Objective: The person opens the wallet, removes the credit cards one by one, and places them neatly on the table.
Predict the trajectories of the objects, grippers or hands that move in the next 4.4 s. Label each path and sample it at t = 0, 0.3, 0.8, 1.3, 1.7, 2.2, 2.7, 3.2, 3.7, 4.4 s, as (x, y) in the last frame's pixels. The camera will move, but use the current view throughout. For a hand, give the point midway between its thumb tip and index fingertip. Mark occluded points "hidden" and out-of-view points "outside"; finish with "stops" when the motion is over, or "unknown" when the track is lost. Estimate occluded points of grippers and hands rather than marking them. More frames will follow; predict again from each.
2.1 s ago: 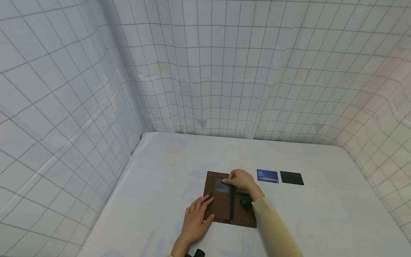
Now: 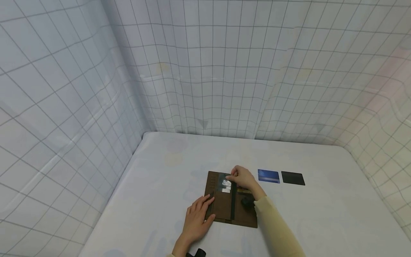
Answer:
black VIP card: (225, 180) (225, 180) (225, 179) (226, 177) (229, 176) (233, 176) (252, 167) (292, 161) (317, 171) (319, 179)
right hand: (223, 177) (222, 176) (223, 174) (225, 171) (231, 173) (237, 176) (256, 169) (296, 165) (321, 174) (324, 186)

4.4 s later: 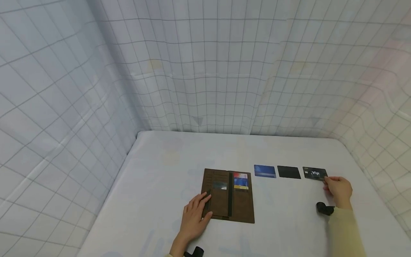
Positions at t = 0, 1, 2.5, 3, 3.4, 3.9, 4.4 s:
right hand: (319, 179) (318, 176) (218, 184) stops

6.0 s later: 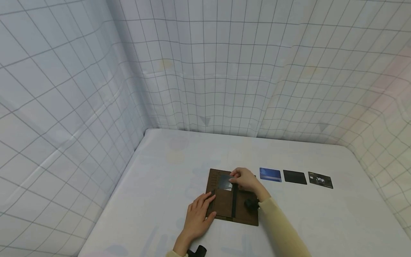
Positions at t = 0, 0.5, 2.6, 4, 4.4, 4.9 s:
plain black card: (225, 181) (226, 180) (228, 178) (237, 173) (254, 171) (269, 180)
right hand: (223, 178) (224, 177) (227, 174) (241, 175) (258, 176) (273, 184)

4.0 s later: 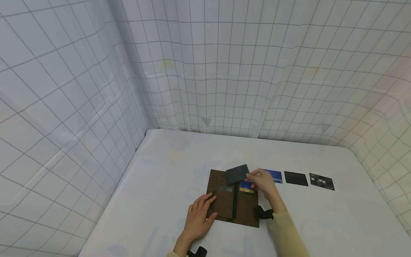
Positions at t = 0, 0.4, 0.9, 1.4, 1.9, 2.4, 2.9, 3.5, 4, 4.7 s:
plain black card: (238, 174) (255, 172) (270, 181) (273, 188) (273, 191) stops
right hand: (242, 175) (259, 177) (273, 185) (277, 194) (278, 197) (278, 197) (268, 188) (226, 188) stops

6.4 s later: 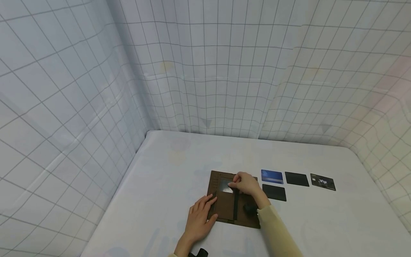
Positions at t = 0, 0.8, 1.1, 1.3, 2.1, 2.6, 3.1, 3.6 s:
plain black card: (225, 186) (227, 185) (227, 184) (228, 183) (229, 181) (254, 174) (290, 180) (302, 191)
right hand: (225, 184) (226, 181) (227, 179) (228, 179) (234, 179) (258, 177) (293, 184) (306, 195)

